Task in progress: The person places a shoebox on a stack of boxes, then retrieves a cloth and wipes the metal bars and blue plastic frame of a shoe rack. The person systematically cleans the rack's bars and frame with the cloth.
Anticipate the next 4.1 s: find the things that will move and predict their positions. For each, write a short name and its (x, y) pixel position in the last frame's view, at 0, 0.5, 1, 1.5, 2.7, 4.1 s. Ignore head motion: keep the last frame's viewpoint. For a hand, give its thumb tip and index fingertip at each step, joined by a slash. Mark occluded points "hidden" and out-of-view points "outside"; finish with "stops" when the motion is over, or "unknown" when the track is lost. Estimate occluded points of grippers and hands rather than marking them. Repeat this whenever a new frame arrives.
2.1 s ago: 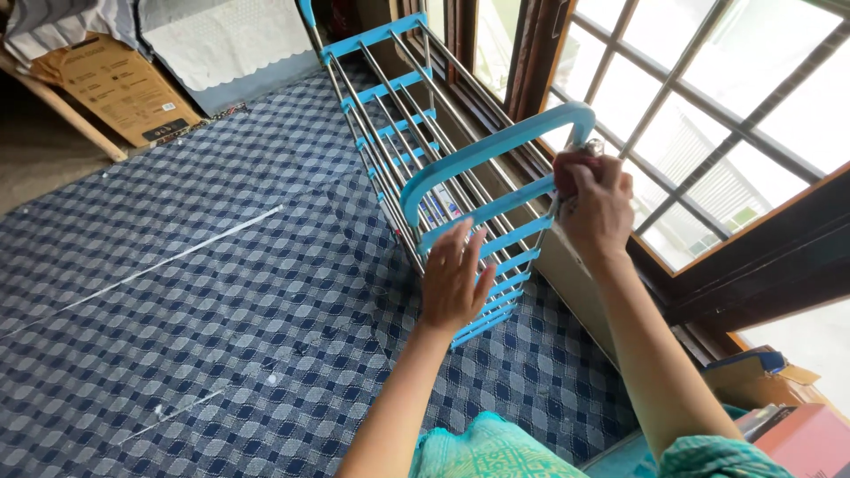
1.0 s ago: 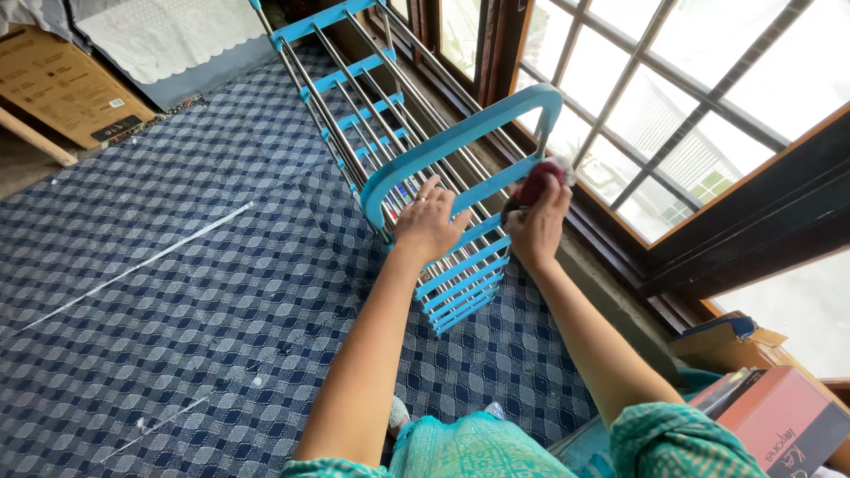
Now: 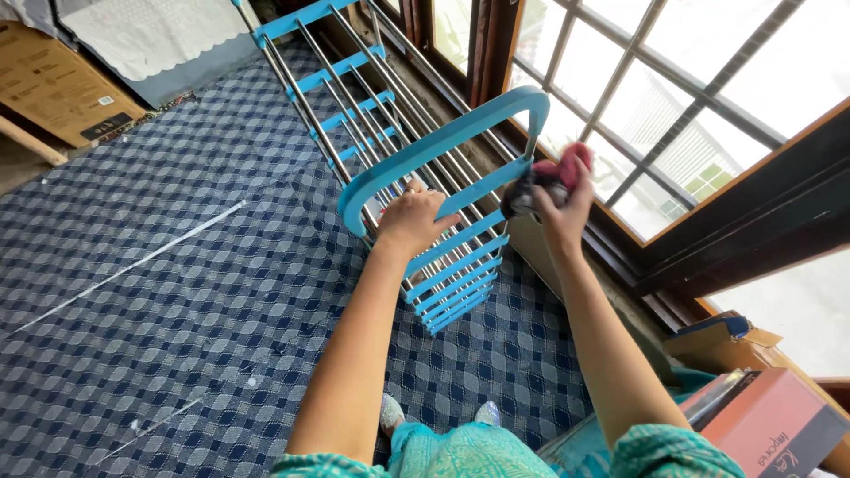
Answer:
red and black patterned cloth: (549, 183) (538, 174) (522, 189) (520, 196) (492, 210) (491, 216)
left hand: (459, 218)/(437, 215) (458, 222)/(434, 212) (460, 217)/(439, 213) (458, 218)/(439, 211) (460, 206)/(437, 210) (476, 201)/(454, 204)
right hand: (537, 193)/(568, 159) (506, 190)/(537, 155) (498, 205)/(518, 180) (513, 209)/(529, 179) (502, 231)/(492, 205) (487, 233)/(487, 210)

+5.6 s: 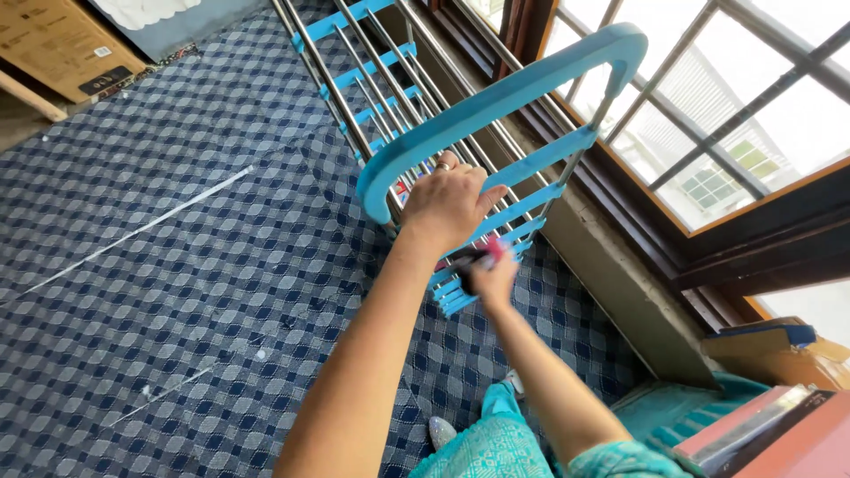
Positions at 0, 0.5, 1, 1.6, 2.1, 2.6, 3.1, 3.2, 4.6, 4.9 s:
red and black patterned cloth: (483, 259) (446, 281) (445, 286) (446, 269) (537, 197) (515, 217) (439, 270) (480, 241) (482, 179) (543, 143)
left hand: (507, 185)/(475, 186) (506, 188)/(476, 189) (505, 190)/(475, 189) (508, 193)/(477, 194) (503, 192)/(476, 190) (507, 193)/(478, 190) (506, 190)/(475, 191) (505, 189)/(474, 191) (463, 180)/(436, 147) (430, 244)/(414, 231)
right hand: (481, 260)/(488, 239) (444, 291)/(455, 263) (439, 294)/(440, 266) (445, 285)/(436, 259) (532, 222)/(537, 190) (511, 233)/(506, 210) (444, 291)/(434, 257) (478, 257)/(467, 238) (481, 212)/(465, 175) (542, 170)/(535, 132)

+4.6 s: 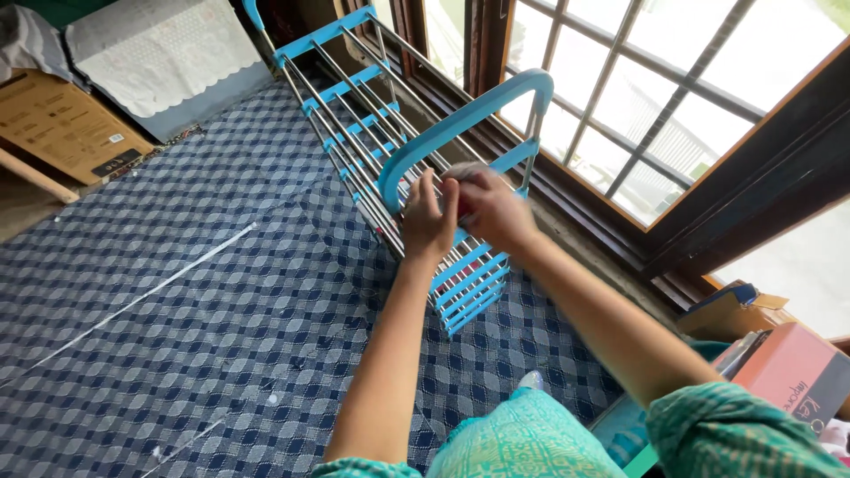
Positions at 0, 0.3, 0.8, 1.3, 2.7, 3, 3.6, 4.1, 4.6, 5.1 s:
red and black patterned cloth: (464, 190) (510, 161) (484, 176) (408, 228) (397, 219) (372, 242) (361, 231) (375, 180) (348, 206) (519, 98)
left hand: (448, 186)/(425, 168) (425, 242)/(411, 234) (380, 233)/(388, 233) (383, 236)/(393, 244) (380, 239)/(391, 232) (390, 247)/(380, 226) (387, 254)/(391, 250) (384, 244)/(388, 241) (381, 242)/(387, 240) (368, 211)/(342, 191)
right hand: (465, 217)/(450, 187) (512, 181)/(503, 152) (492, 182)/(477, 165) (427, 246)/(401, 214) (394, 232)/(388, 199) (383, 239)/(373, 207) (369, 241)/(356, 209) (395, 202)/(363, 164) (361, 206)/(328, 197) (514, 120)/(516, 70)

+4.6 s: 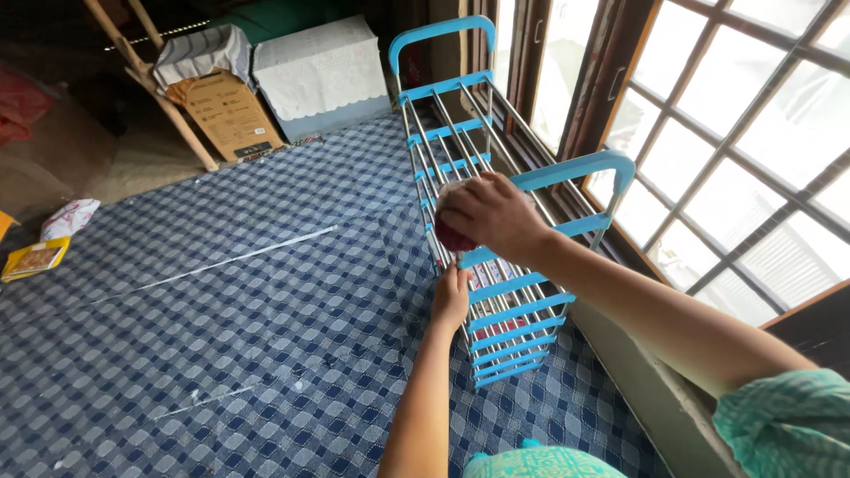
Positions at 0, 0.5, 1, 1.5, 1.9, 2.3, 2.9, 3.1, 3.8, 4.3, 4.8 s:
red and black patterned cloth: (454, 223) (628, 168) (620, 166) (632, 186) (637, 212) (603, 225) (558, 242) (544, 247) (551, 239) stops
left hand: (462, 267)/(466, 267) (469, 232)/(450, 211) (591, 169)/(558, 190) (589, 165)/(561, 185) (591, 166)/(562, 185) (590, 164)/(560, 184) (586, 163)/(558, 182) (589, 156)/(566, 158) (677, 130)/(670, 101) (518, 189)/(516, 175) (707, 119)/(692, 82)
right hand: (465, 226)/(442, 211) (619, 186)/(631, 143) (618, 189)/(631, 137) (624, 195)/(643, 160) (632, 224)/(658, 194) (509, 288)/(496, 262) (517, 275)/(507, 253) (536, 262)/(529, 242) (561, 257)/(551, 223) stops

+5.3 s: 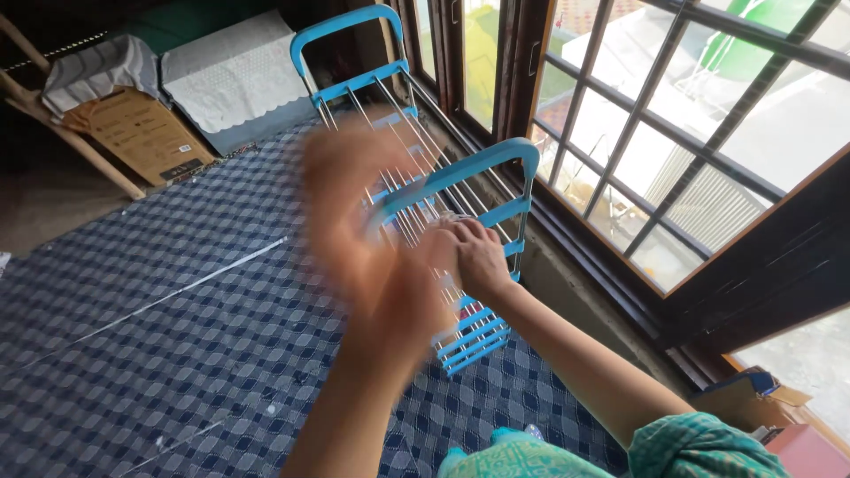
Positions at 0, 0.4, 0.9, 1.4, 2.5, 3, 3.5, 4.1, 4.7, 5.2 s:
red and black patterned cloth: (449, 230) (498, 214) (427, 272) (423, 277) (495, 255) (439, 288) (417, 313) (424, 312) (502, 295) (420, 332)
left hand: (426, 218)/(408, 176) (474, 172)/(443, 183) (469, 172)/(443, 181) (470, 180)/(449, 184) (469, 178)/(447, 185) (473, 176)/(446, 185) (470, 179)/(448, 186) (471, 178)/(453, 177) (468, 182)/(448, 189) (476, 179)/(448, 176)
right hand: (457, 261)/(439, 232) (505, 239)/(495, 204) (420, 280)/(405, 262) (412, 290)/(405, 262) (495, 270)/(486, 249) (446, 296)/(432, 280) (427, 323)/(409, 298) (410, 322)/(421, 291) (501, 304)/(507, 280) (423, 344)/(419, 319)

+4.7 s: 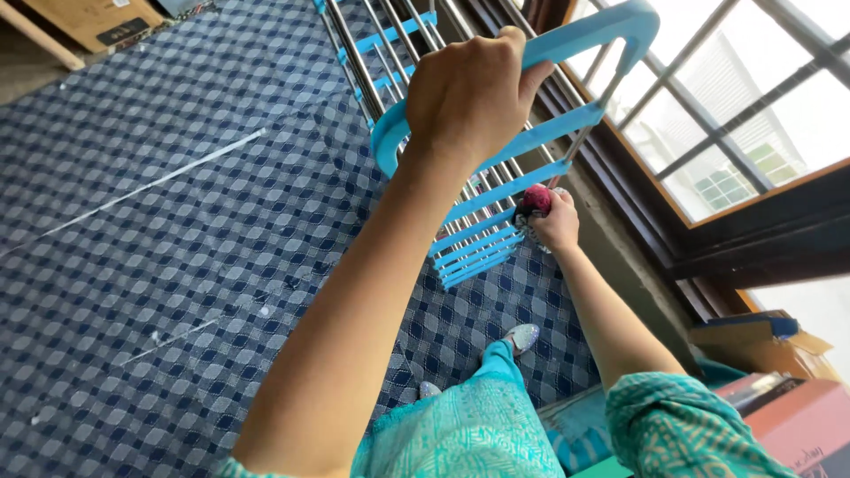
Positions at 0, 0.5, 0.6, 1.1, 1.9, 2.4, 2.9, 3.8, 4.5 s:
red and black patterned cloth: (534, 206) (441, 247) (474, 231) (511, 222) (578, 206) (556, 190) (563, 200) (556, 209) (544, 222)
left hand: (548, 52)/(511, 65) (556, 48)/(509, 44) (546, 64)/(530, 21) (481, 209)/(477, 169) (519, 204)/(493, 209) (521, 205)/(495, 208) (526, 199)/(498, 205) (528, 201)/(500, 203) (527, 199)/(500, 197)
right hand: (533, 216)/(542, 188) (444, 260)/(440, 232) (477, 244)/(473, 223) (455, 245)/(463, 222) (566, 218)/(590, 190) (545, 198)/(556, 178) (553, 196)/(562, 177) (538, 212)/(555, 193) (534, 219)/(546, 208)

